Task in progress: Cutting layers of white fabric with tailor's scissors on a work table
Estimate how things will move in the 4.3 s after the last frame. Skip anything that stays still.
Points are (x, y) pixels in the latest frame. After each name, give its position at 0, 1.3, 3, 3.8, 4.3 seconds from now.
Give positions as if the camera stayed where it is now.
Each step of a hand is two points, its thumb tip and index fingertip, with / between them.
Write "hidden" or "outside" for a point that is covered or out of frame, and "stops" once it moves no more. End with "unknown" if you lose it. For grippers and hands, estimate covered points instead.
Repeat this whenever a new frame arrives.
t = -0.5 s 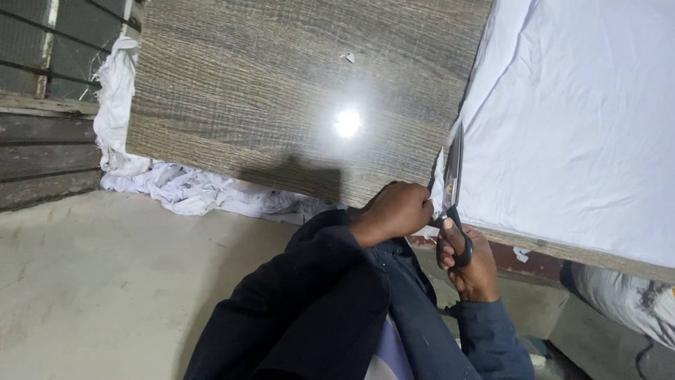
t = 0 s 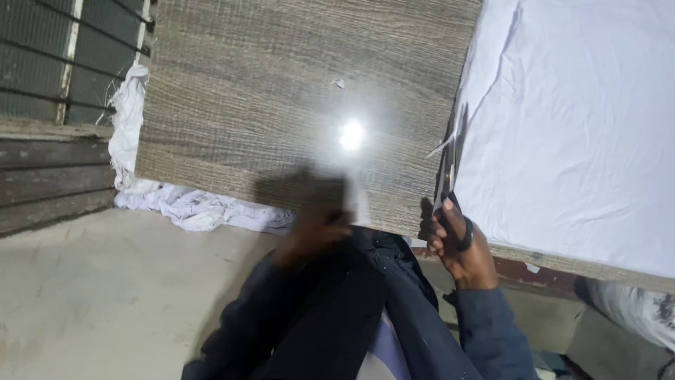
black-handled tailor's scissors: (450, 185) (434, 194) hidden outside outside
left hand: (353, 233)/(341, 229) (384, 196)/(388, 181) (538, 102)/(517, 73) (574, 54)/(576, 17) (653, 168)/(669, 132)
right hand: (446, 205)/(440, 219) (418, 227)/(428, 242) unknown

